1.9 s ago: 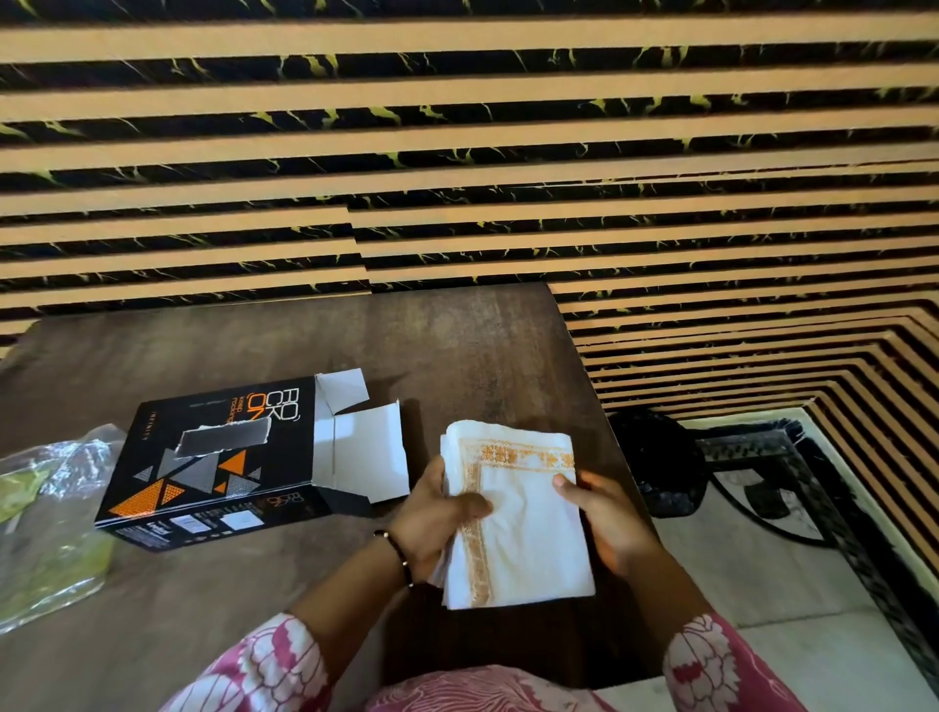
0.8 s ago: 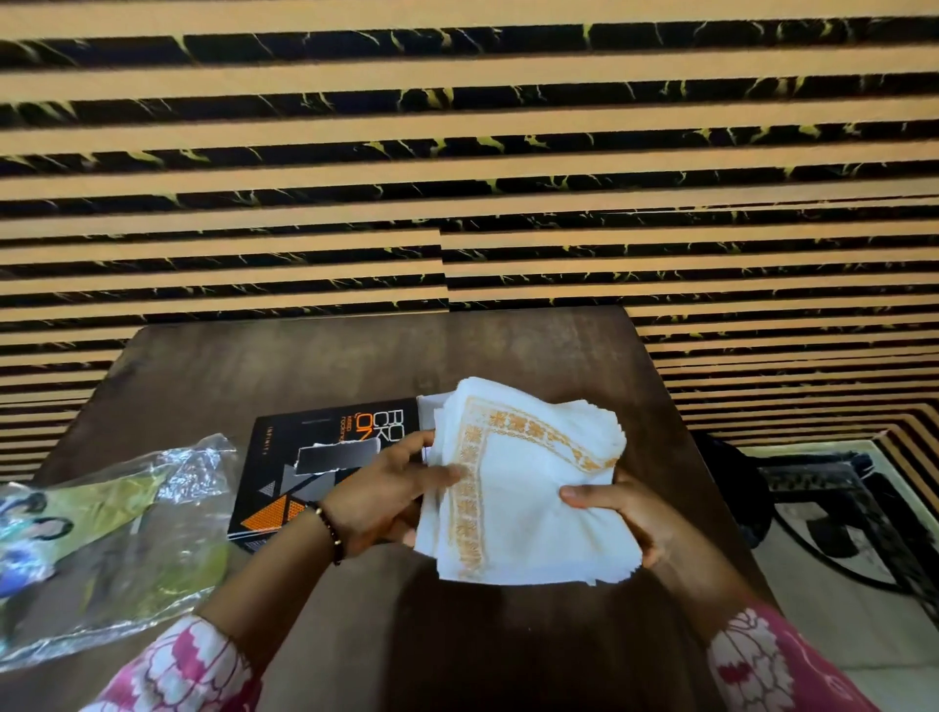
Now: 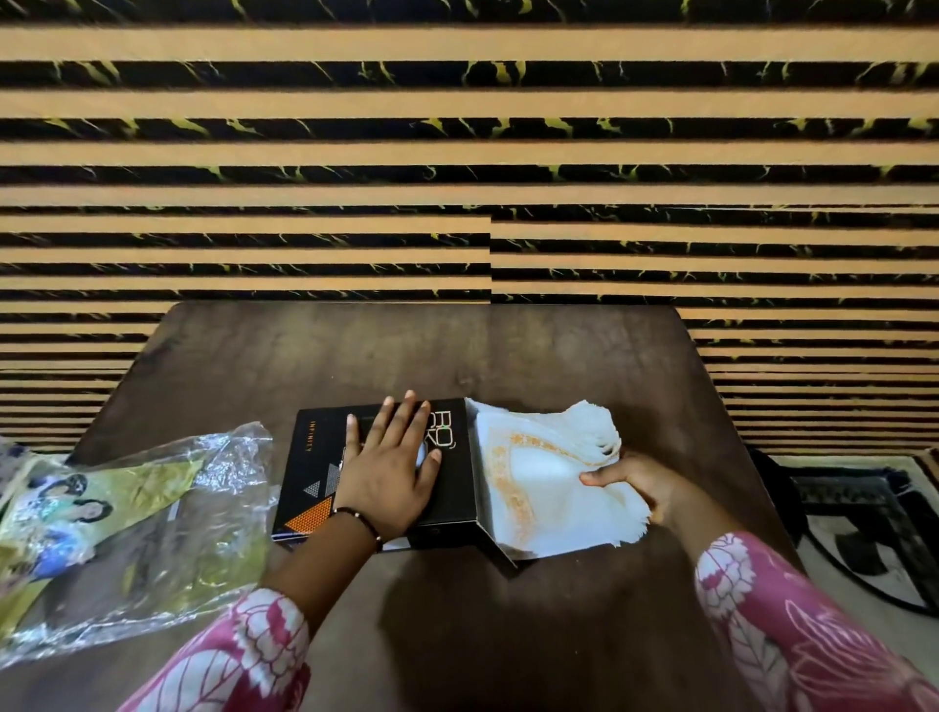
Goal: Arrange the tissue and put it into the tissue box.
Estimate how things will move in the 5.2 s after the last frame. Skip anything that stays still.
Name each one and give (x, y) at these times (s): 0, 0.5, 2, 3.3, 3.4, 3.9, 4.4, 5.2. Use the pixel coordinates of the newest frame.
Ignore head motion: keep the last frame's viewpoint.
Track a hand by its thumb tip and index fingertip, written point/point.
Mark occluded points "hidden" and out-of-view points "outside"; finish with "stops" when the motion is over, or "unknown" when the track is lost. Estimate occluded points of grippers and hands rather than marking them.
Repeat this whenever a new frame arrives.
stack of white tissues with orange border: (552, 479) (538, 449) (588, 449) (588, 451) (590, 432) (546, 475) (537, 450) (525, 456)
left hand: (436, 448)/(423, 397) (437, 451)/(426, 398) (484, 449)/(437, 375) (526, 446)/(531, 420) (481, 413)/(494, 402) (442, 441)/(431, 393) (456, 447)/(443, 394) (452, 450)/(443, 397)
right hand: (580, 486)/(570, 468) (562, 456)/(550, 430) (611, 453)/(596, 411) (624, 474)/(602, 450) (620, 454)/(609, 424) (576, 477)/(563, 441) (558, 447)/(550, 413) (532, 448)/(537, 435)

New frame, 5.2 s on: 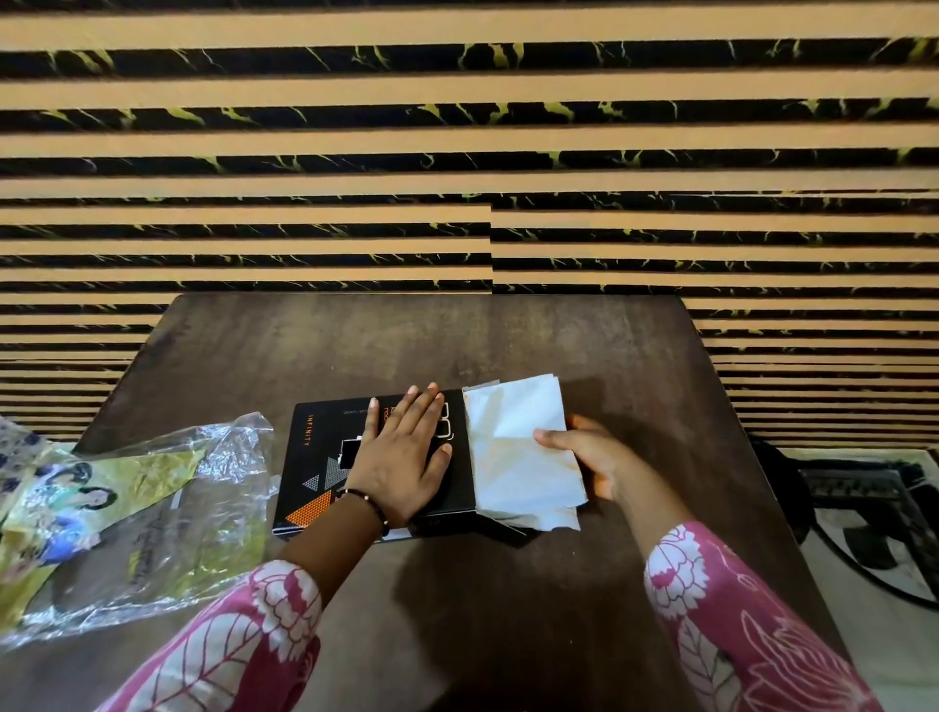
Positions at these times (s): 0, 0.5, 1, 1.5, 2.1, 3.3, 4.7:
stack of white tissues with orange border: (522, 448) (523, 454) (505, 451) (502, 446) (506, 449) (496, 450) (484, 447)
right hand: (529, 440)/(535, 427) (536, 446)/(542, 437) (520, 455)/(524, 441) (555, 411)/(516, 446) (541, 474)/(529, 474) (514, 457)/(495, 458) (461, 431)/(479, 450)

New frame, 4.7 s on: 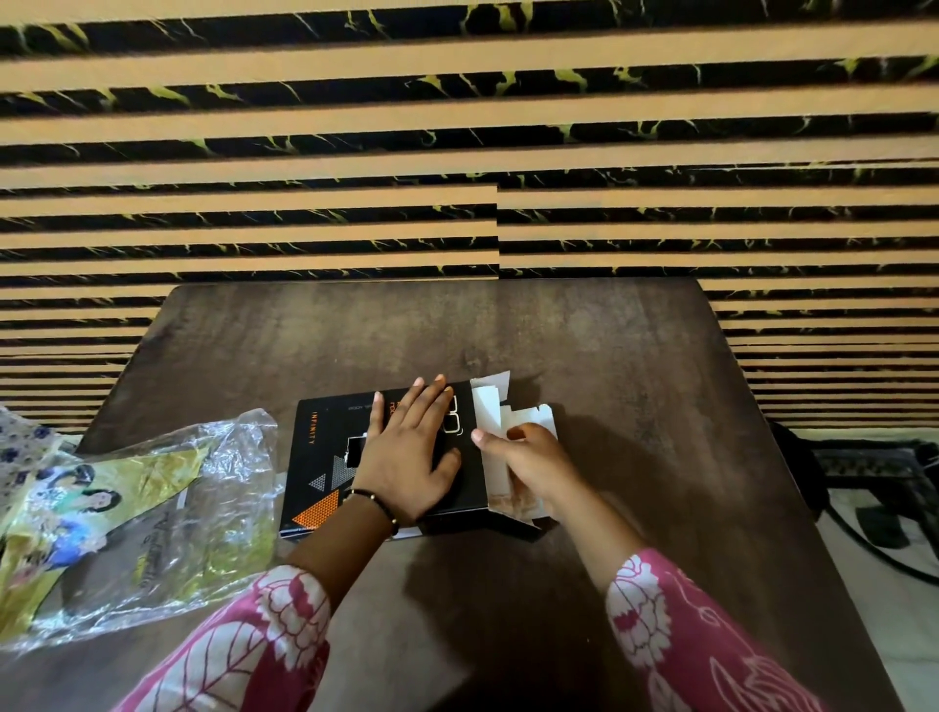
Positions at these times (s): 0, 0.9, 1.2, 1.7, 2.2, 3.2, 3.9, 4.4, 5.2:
black and orange cardboard tissue box: (386, 458) (384, 459) (384, 458) (385, 461) (384, 461) (386, 459) (383, 460) (392, 473) (393, 476)
left hand: (456, 450)/(450, 382) (456, 449)/(449, 382) (457, 450)/(450, 381) (457, 451)/(450, 381) (458, 450)/(449, 380) (457, 449)/(451, 380) (457, 450)/(450, 380) (480, 474)/(464, 392) (512, 492)/(499, 438)
right hand: (471, 427)/(490, 445) (498, 449)/(491, 451) (497, 437)/(503, 444) (477, 443)/(481, 443) (488, 439)/(506, 439) (443, 425)/(426, 441) (521, 515)/(486, 466) (487, 475)/(503, 375) (532, 491)/(493, 455)

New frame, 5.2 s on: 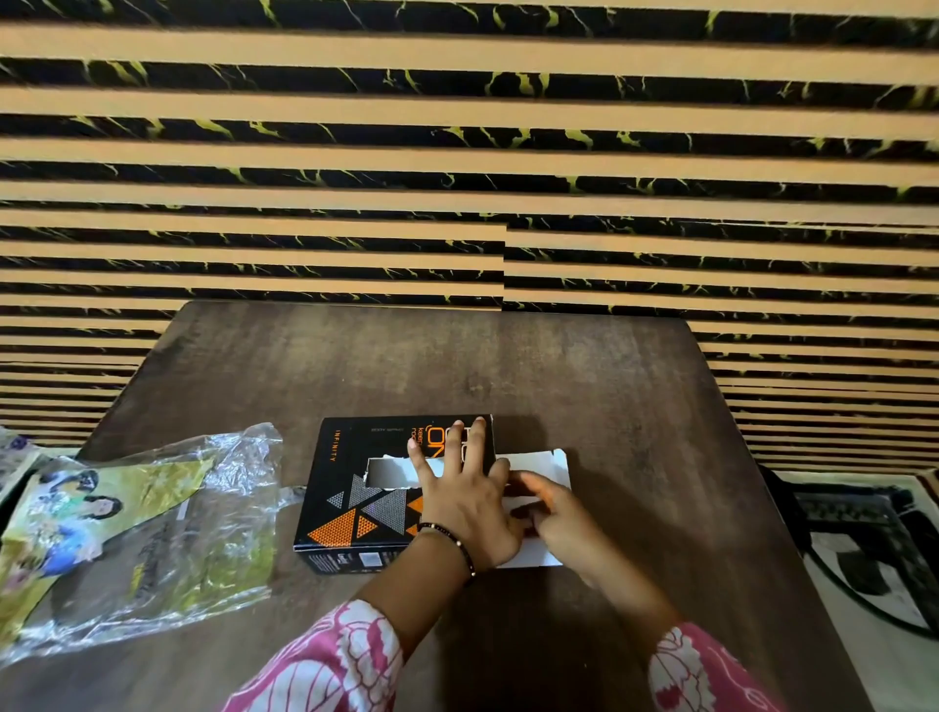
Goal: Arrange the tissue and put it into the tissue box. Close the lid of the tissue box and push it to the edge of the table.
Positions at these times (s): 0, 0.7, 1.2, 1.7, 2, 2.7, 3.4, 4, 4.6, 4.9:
black and orange cardboard tissue box: (399, 492) (404, 493) (391, 494) (410, 497) (435, 494) (444, 455) (459, 335) (465, 318) stops
left hand: (515, 511)/(503, 459) (519, 518)/(503, 446) (486, 524)/(477, 453) (360, 468)/(314, 447) (362, 455)/(364, 452) (413, 476)/(361, 419) (431, 334)/(390, 297) (434, 315)/(388, 290) (320, 573)/(288, 507) (137, 686)/(86, 620)
right hand: (533, 512)/(497, 476) (514, 490)/(509, 458) (494, 499)/(508, 448) (495, 487)/(505, 447) (521, 468)/(523, 439) (482, 502)/(511, 425) (487, 360)/(506, 307) (523, 361)/(517, 305) (430, 599)/(391, 609) (307, 643)/(276, 665)

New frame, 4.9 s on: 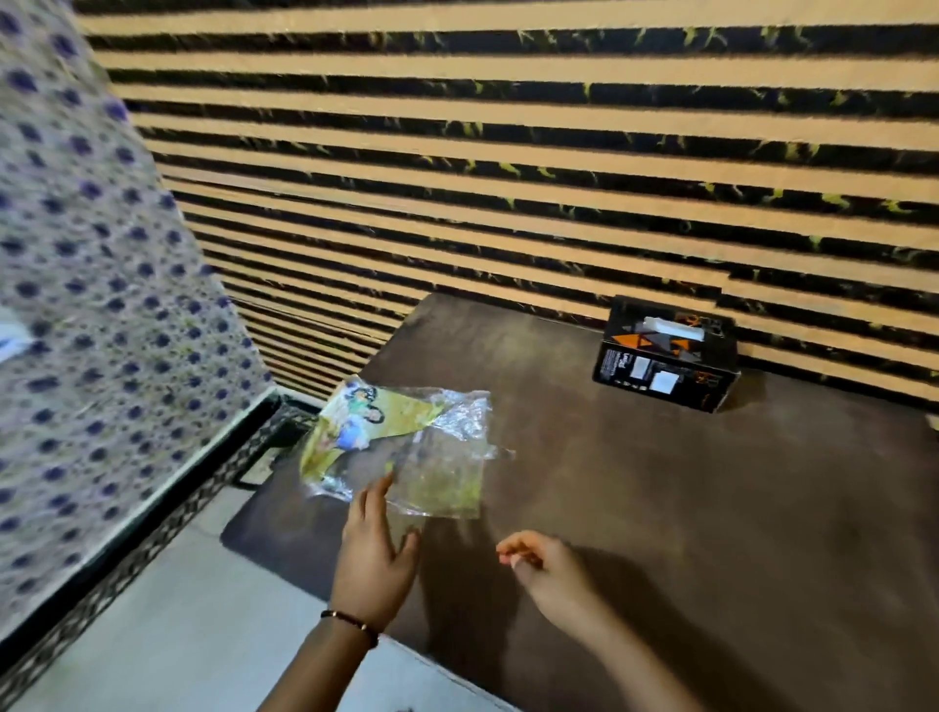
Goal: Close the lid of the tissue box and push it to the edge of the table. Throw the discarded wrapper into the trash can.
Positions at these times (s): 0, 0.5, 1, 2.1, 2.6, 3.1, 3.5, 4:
clear and yellow plastic wrapper: (399, 448) (425, 453) (448, 481) outside outside outside outside outside
left hand: (414, 529)/(393, 473) (356, 470)/(342, 430) (397, 480)/(408, 479) outside outside outside outside outside
right hand: (517, 558)/(499, 561) (442, 474)/(472, 455) (410, 509)/(411, 471) outside outside outside outside outside

